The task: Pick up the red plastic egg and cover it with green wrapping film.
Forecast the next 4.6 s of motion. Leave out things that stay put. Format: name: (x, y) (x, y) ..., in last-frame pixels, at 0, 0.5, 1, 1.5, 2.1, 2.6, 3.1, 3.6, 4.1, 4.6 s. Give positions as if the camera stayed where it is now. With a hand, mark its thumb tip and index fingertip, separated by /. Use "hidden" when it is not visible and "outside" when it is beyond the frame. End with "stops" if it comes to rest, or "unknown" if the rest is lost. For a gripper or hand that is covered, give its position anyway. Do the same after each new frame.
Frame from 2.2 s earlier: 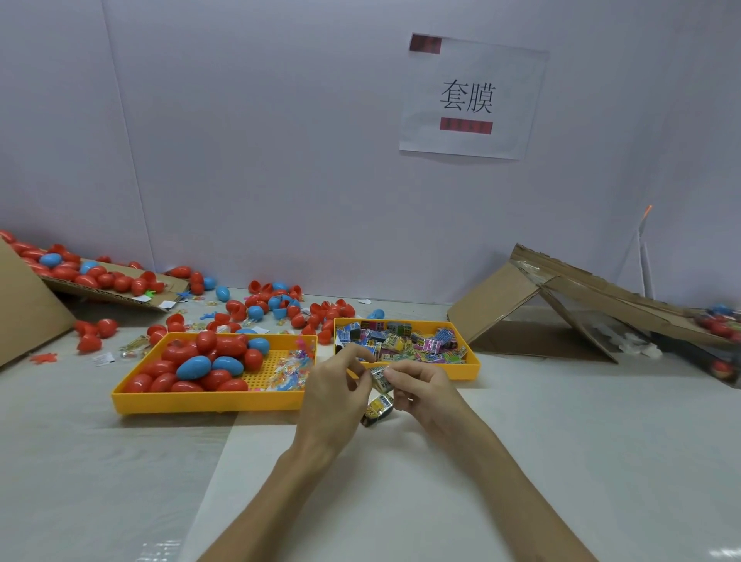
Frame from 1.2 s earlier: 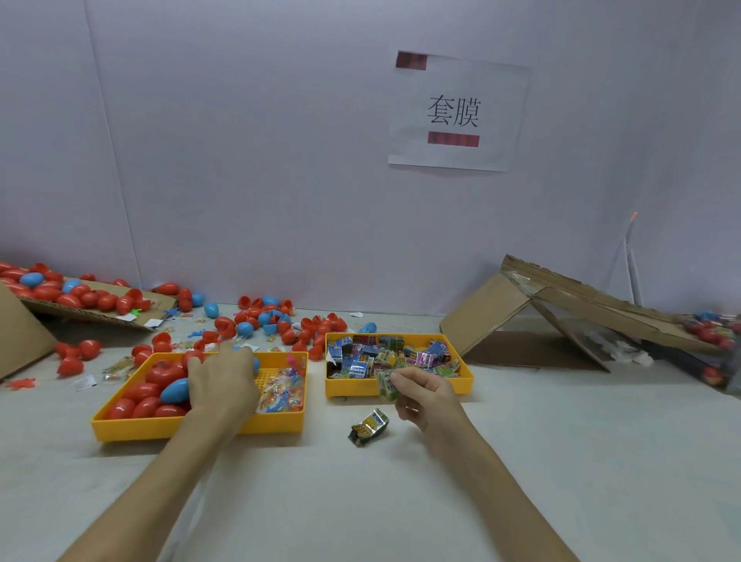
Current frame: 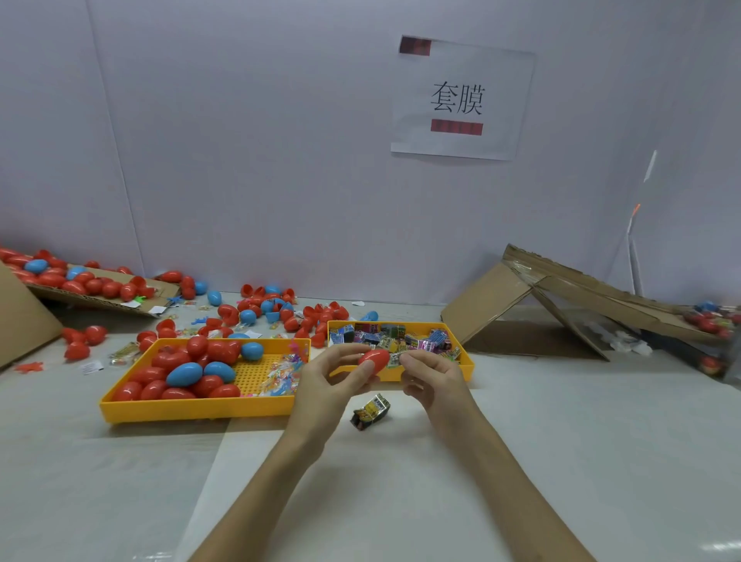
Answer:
red plastic egg: (374, 360) (375, 368) (375, 372) (371, 377) stops
green wrapping film: (395, 358) (392, 363) (389, 363) (382, 366) stops
left hand: (374, 360)/(371, 345) (379, 362)/(380, 347) (378, 366)/(382, 356) (378, 369)/(374, 365) (379, 373)/(373, 356) (375, 375)/(372, 355) (377, 376)/(375, 356) (375, 374)/(371, 356) (376, 377)/(373, 358) (375, 377)/(377, 361)
right hand: (396, 358)/(397, 366) (394, 359)/(389, 364) (388, 369)/(389, 366) (381, 372)/(385, 352) (381, 372)/(380, 364) (381, 368)/(381, 365) (379, 369)/(379, 365) (382, 367)/(382, 364) (378, 370)/(379, 367) (372, 372)/(383, 349)

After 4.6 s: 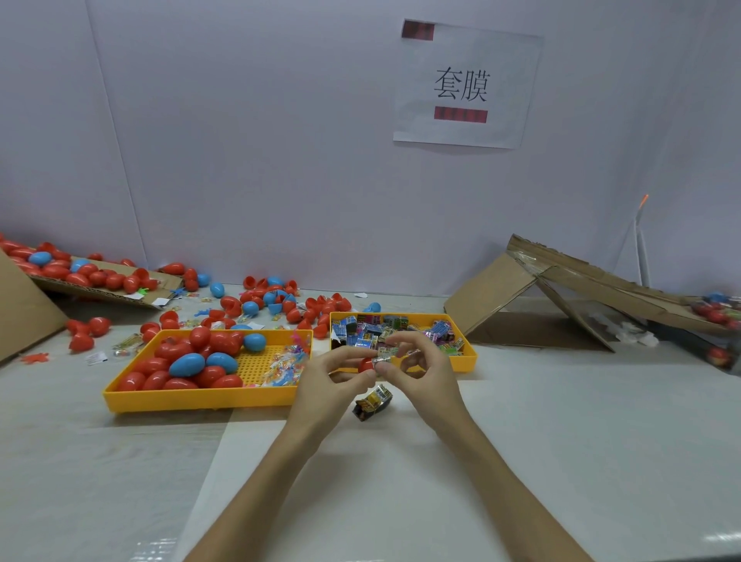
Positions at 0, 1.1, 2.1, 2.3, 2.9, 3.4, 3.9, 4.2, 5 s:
red plastic egg: (368, 366) (368, 356) stops
green wrapping film: (381, 355) (370, 342) stops
left hand: (377, 368)/(378, 352) (365, 356)/(365, 343) (362, 349)/(373, 342) (361, 347)/(375, 345) (363, 349)/(385, 350) (363, 345)/(385, 346) (366, 343)/(390, 349) stops
right hand: (373, 362)/(385, 339) (373, 361)/(375, 350) (375, 359)/(377, 338) (372, 359)/(377, 338) (375, 362)/(379, 344) (371, 362)/(376, 337) (376, 363)/(381, 342) (372, 361)/(381, 334) (376, 362)/(379, 340)

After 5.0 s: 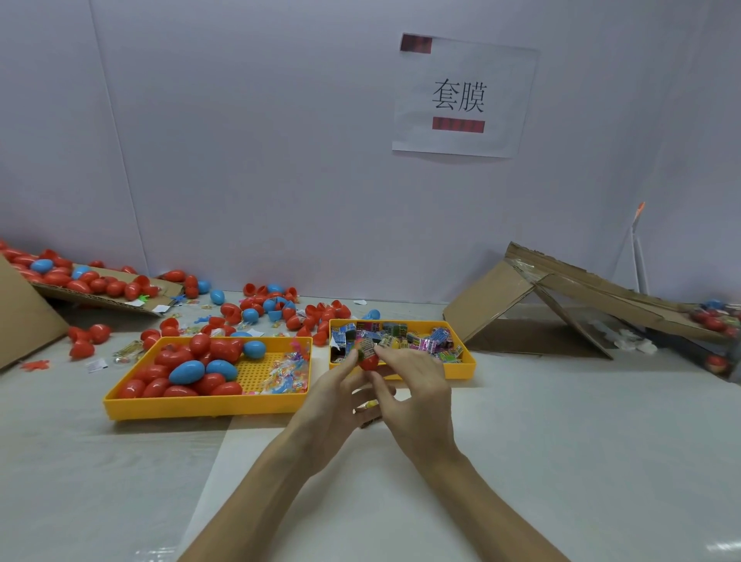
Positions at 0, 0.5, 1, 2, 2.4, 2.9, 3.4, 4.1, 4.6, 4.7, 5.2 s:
left hand: (363, 349)/(393, 355) (360, 352)/(389, 357) (355, 346)/(385, 356) (376, 348)/(386, 361) (382, 373)/(375, 343) (375, 365)/(362, 338) (367, 360)/(364, 335) (361, 354)/(365, 334) (359, 359)/(364, 336) (360, 358)/(363, 339) (366, 356)/(360, 341)
right hand: (375, 370)/(377, 347) (375, 368)/(379, 345) (377, 364)/(376, 346) (388, 364)/(388, 367) (392, 362)/(392, 367) (388, 361)/(387, 362) (375, 367)/(377, 343) (377, 369)/(380, 346) (377, 371)/(380, 350) (373, 371)/(378, 349) (380, 368)/(378, 362)

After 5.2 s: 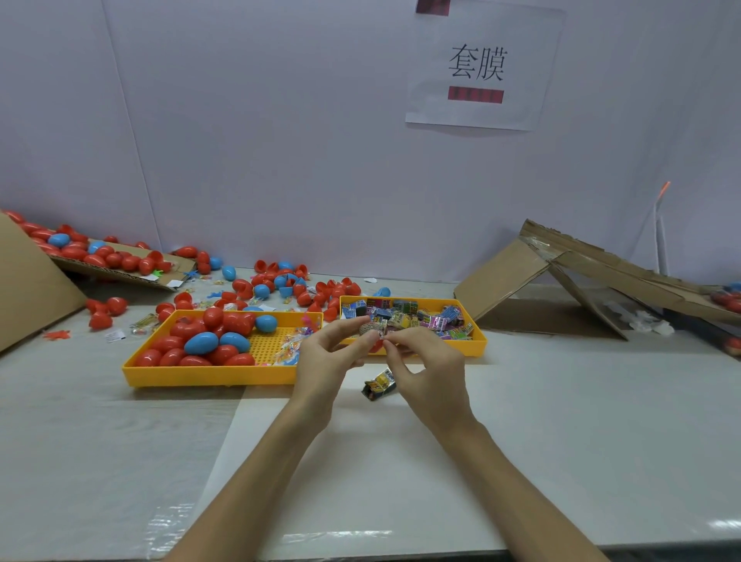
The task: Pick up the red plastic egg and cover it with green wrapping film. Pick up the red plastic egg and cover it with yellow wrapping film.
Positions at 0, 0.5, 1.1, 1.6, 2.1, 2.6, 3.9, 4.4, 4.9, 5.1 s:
red plastic egg: (375, 341) (385, 342) (380, 335) (379, 334) (377, 338) (392, 331) hidden hidden hidden hidden
green wrapping film: (375, 330) (385, 332) (378, 326) (376, 326) (376, 341) (390, 331) hidden hidden hidden hidden
yellow wrapping film: (380, 384) (380, 384) (380, 384) (380, 384) (380, 384) (380, 384) (381, 384) (396, 370) (391, 373) (392, 366)
left hand: (377, 329)/(371, 316) (391, 344)/(381, 316) (384, 339)/(379, 316) (375, 335)/(377, 316) (369, 346)/(377, 322) (367, 337)/(369, 327) (380, 388)/(384, 361) (381, 389)/(386, 359) (384, 363)/(388, 357) (384, 368)/(387, 358)
right hand: (390, 342)/(389, 336) (396, 341)/(399, 345) (381, 344)/(389, 323) (386, 344)/(388, 326) (390, 342)/(381, 320) (400, 333)/(399, 317) (384, 374)/(400, 382) (403, 361)/(406, 366) (389, 354)/(389, 358) (386, 350)/(385, 349)

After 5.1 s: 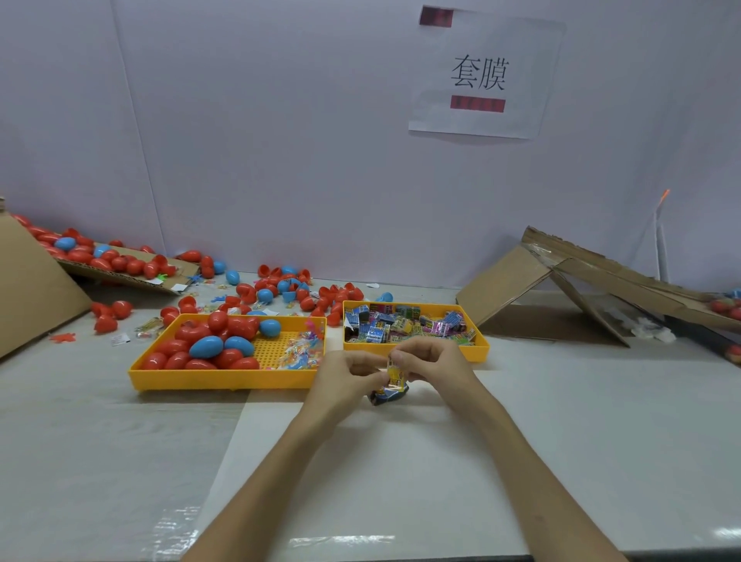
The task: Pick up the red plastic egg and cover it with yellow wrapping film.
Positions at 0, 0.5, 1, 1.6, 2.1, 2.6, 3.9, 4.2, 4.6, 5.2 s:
yellow wrapping film: (396, 371) (389, 355) (385, 357) (383, 358) (386, 354) (391, 353) (398, 330) (397, 331) (402, 329) (392, 342)
red plastic egg: hidden hidden hidden hidden hidden hidden hidden (248, 305) (368, 319) (371, 349)
left hand: (388, 373)/(390, 363) (384, 357)/(387, 361) (375, 354)/(376, 361) (382, 356)/(373, 364) (386, 355)/(384, 355) (391, 352)/(389, 342) (244, 324)/(240, 305) (272, 312)/(256, 298) (375, 330)/(368, 308) (384, 354)/(380, 330)
right hand: (389, 355)/(388, 354) (386, 358)/(387, 359) (387, 357)/(388, 355) (389, 353)/(383, 356) (394, 349)/(381, 352) (395, 346)/(389, 356) (414, 332)/(399, 325) (414, 333)/(397, 328) (418, 330)/(401, 325) (399, 342)/(388, 337)

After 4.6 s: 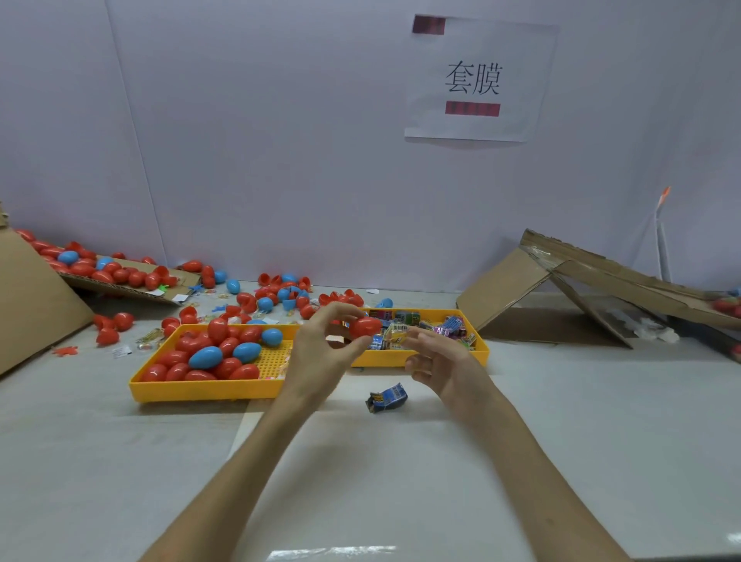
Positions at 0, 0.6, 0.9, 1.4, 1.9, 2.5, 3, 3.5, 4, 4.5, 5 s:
yellow wrapping film: (399, 336) (390, 349) (393, 355) (388, 354) (388, 353) (388, 352) (386, 356) (385, 360) (381, 358) (377, 349) (372, 336)
red plastic egg: (366, 327) (369, 356) (373, 360) (372, 363) (373, 359) (373, 357) (371, 359) (372, 364) (377, 367) (371, 359) (372, 349)
left hand: (373, 337)/(366, 316) (382, 361)/(378, 337) (386, 365)/(382, 343) (388, 371)/(380, 349) (383, 361)/(379, 341) (382, 357)/(376, 343) (381, 362)/(376, 344) (385, 365)/(385, 349) (380, 358)/(377, 356) (370, 348)/(369, 345) (363, 338)/(369, 336)
right hand: (416, 337)/(399, 332) (397, 349)/(386, 344) (399, 349)/(395, 344) (398, 347)/(396, 340) (390, 353)/(390, 349) (394, 352)/(392, 348) (391, 355)/(389, 351) (388, 358)/(388, 353) (381, 348)/(409, 357) (366, 367)/(376, 346) (378, 353)/(383, 335)

